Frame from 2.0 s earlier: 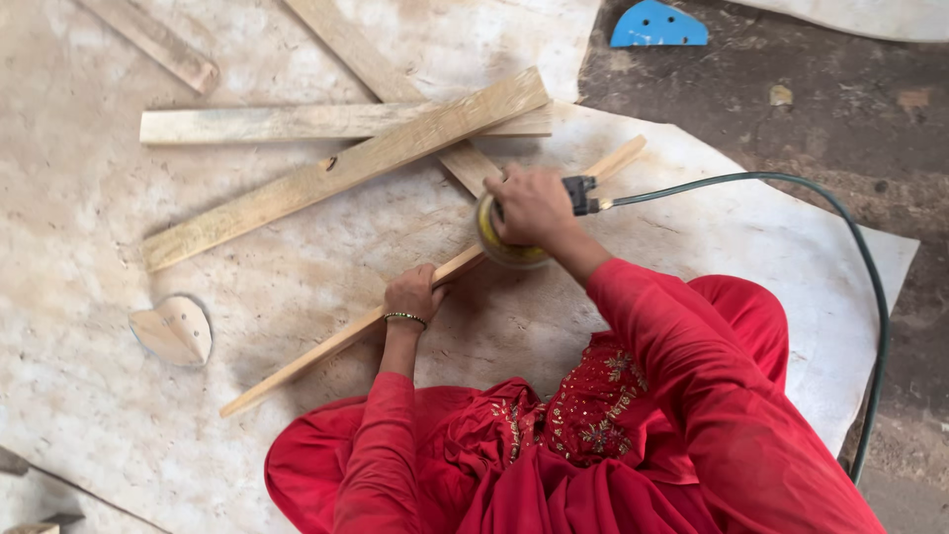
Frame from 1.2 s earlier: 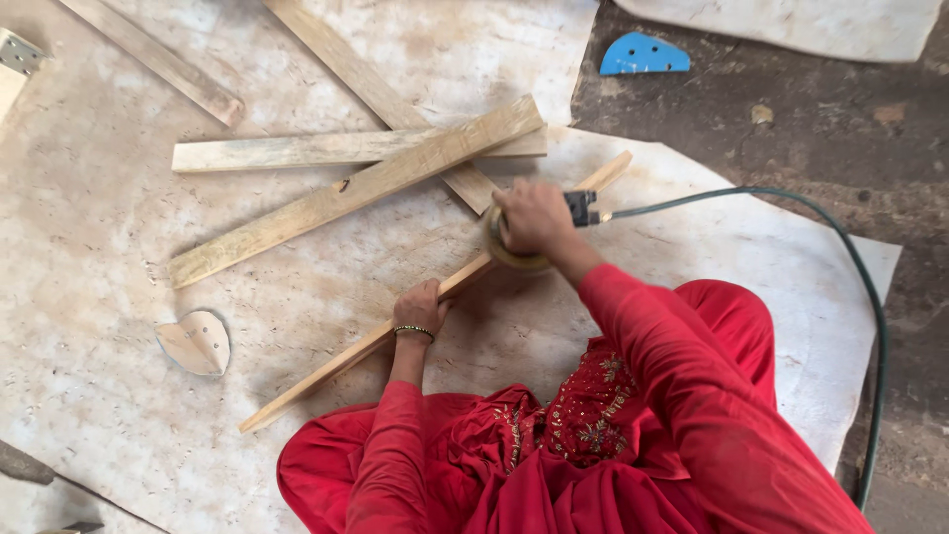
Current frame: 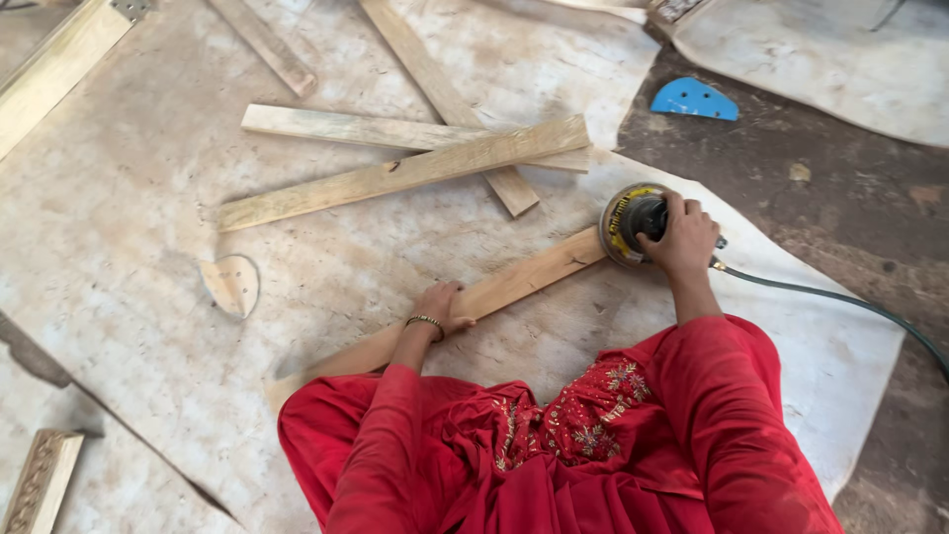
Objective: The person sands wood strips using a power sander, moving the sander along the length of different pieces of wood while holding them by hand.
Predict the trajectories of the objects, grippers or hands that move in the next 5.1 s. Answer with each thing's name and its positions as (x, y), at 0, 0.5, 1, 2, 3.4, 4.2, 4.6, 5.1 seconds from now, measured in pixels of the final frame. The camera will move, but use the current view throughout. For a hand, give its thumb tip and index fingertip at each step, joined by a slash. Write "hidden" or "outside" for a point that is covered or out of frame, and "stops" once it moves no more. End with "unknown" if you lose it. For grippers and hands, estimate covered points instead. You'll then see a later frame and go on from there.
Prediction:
yellow and black power sander: (647, 225) (638, 208) (578, 234) (436, 293) (485, 283) (482, 275) (630, 224) (537, 256)
smooth light wood strip: (473, 301) (455, 306) (432, 317) (439, 314) (438, 315) (436, 318) (454, 314) (444, 316)
left hand: (471, 323)/(459, 289) (463, 312)/(456, 296) (415, 334)/(405, 330) (411, 334)/(407, 322) (408, 335)/(398, 331) (405, 339)/(393, 334) stops
right hand: (641, 241)/(662, 197) (638, 212)/(670, 181) (567, 235)/(587, 205) (419, 294)/(430, 265) (474, 287)/(486, 255) (470, 282)/(482, 250) (619, 221)/(644, 201) (529, 256)/(544, 224)

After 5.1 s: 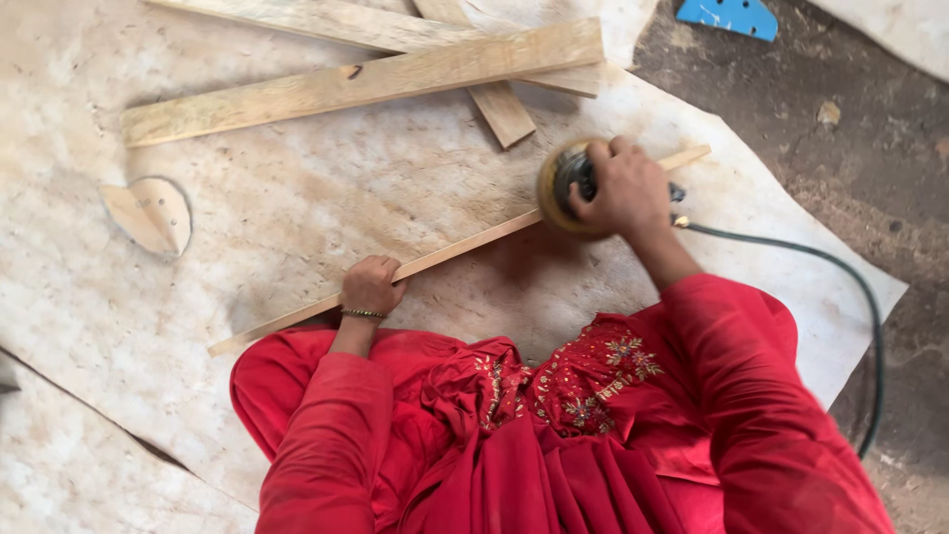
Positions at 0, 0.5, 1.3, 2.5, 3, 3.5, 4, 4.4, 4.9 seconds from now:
yellow and black power sander: (586, 188) (483, 239) (536, 219) (624, 182) (552, 219) (505, 240) (546, 206) (663, 171) (690, 146)
smooth light wood strip: (457, 249) (438, 254) (453, 252) (452, 257) (441, 260) (443, 258) (459, 252) (479, 245) (486, 238)
right hand: (575, 188)/(598, 149) (466, 247)/(480, 209) (517, 223)/(535, 184) (616, 175)/(646, 154) (537, 215)/(559, 188) (483, 250)/(495, 210) (525, 211)/(543, 170) (648, 170)/(680, 143) (681, 134)/(720, 121)

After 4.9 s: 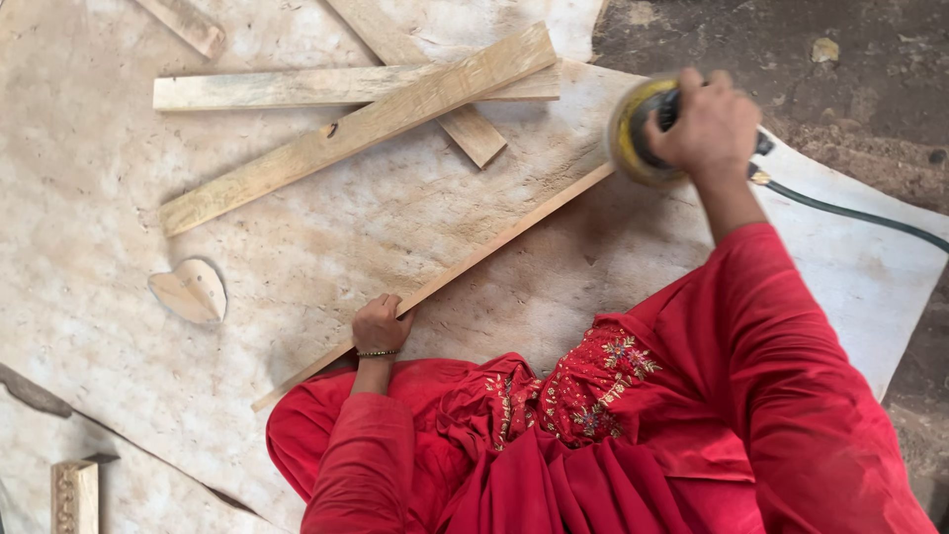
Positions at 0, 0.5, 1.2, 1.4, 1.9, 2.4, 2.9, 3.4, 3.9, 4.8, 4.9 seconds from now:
yellow and black power sander: (661, 129) (638, 154) (527, 243) (522, 267) (655, 161) (691, 119) (713, 167) (695, 157) (443, 247) (415, 253) (435, 247)
smooth light wood strip: (480, 254) (473, 261) (455, 267) (452, 261) (437, 269) (337, 279) (300, 80) (436, 258) stops
left hand: (415, 305)/(398, 306) (419, 306)/(402, 307) (422, 302)/(404, 297) (419, 291)/(392, 287) (409, 261)/(397, 294) (280, 252)/(278, 259) (280, 202)/(250, 143) (425, 279)/(417, 265) (383, 295)/(379, 288) stops
right hand: (648, 119)/(688, 98) (624, 147)/(654, 119) (513, 258)/(519, 221) (515, 280)/(513, 238) (656, 155)/(694, 133) (703, 115)/(741, 108) (733, 160)/(766, 151) (714, 155)/(750, 149) (422, 248)/(425, 217) (397, 251)/(403, 223) (424, 247)/(431, 218)

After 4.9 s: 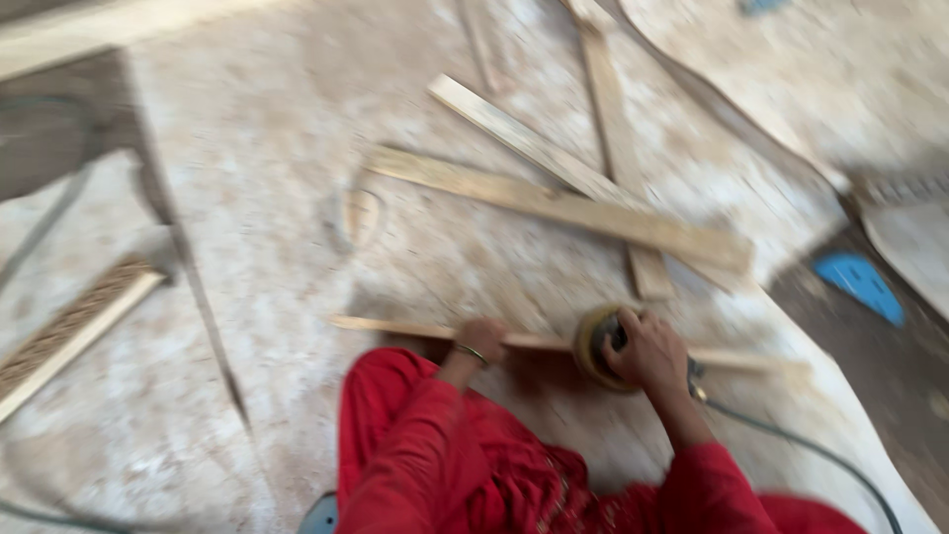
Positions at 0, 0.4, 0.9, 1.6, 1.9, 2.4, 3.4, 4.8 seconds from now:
yellow and black power sander: (614, 347) (781, 354) (681, 347) (555, 340) (601, 345) (764, 363) (571, 346) (804, 351)
smooth light wood strip: (564, 344) (550, 345) (552, 345) (542, 348) (541, 347) (548, 343) (536, 346) (553, 345)
right hand: (607, 341)/(625, 324) (780, 337)/(803, 330) (667, 327)/(683, 314) (544, 325)/(559, 313) (596, 334)/(614, 325) (769, 349)/(790, 344) (563, 332)/(580, 322) (800, 323)/(826, 319)

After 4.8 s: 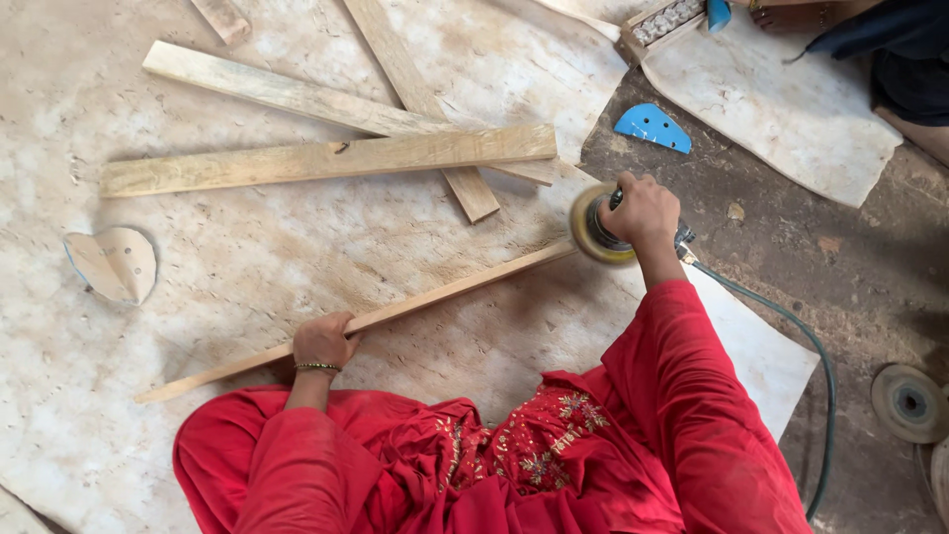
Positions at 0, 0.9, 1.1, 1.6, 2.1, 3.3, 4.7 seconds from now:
yellow and black power sander: (612, 224) (447, 300) (446, 291) (594, 236) (589, 228) (389, 313) (536, 283)
smooth light wood strip: (403, 307) (360, 328) (364, 321) (389, 313) (390, 309) (341, 335) (347, 369)
left hand: (363, 335)/(350, 327) (361, 330)/(351, 321) (360, 328)/(347, 318) (357, 334)/(343, 326) (354, 336)/(341, 327) (329, 338)/(333, 333) (318, 345)/(320, 344)
right hand: (602, 200)/(621, 187) (429, 293)/(444, 272) (428, 285)/(445, 265) (588, 217)/(604, 204) (582, 213)/(599, 199) (369, 300)/(384, 282) (530, 275)/(544, 245)

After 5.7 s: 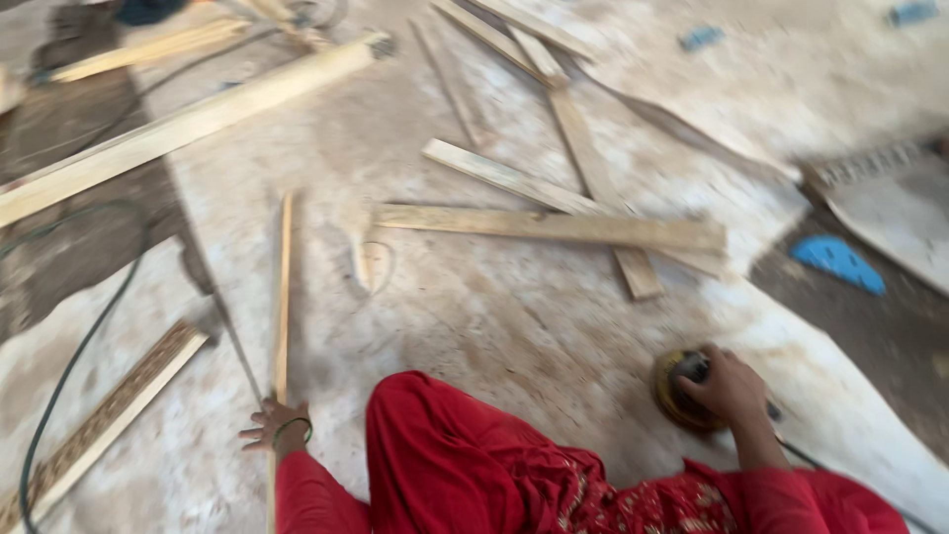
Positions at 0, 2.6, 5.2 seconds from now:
smooth light wood strip: (282, 371) (286, 235) (286, 235)
wood plank with a dark knot: (549, 227) hidden (518, 263)
left hand: (309, 386)/(245, 386) (484, 252)/(488, 216) (569, 272)/(559, 227)

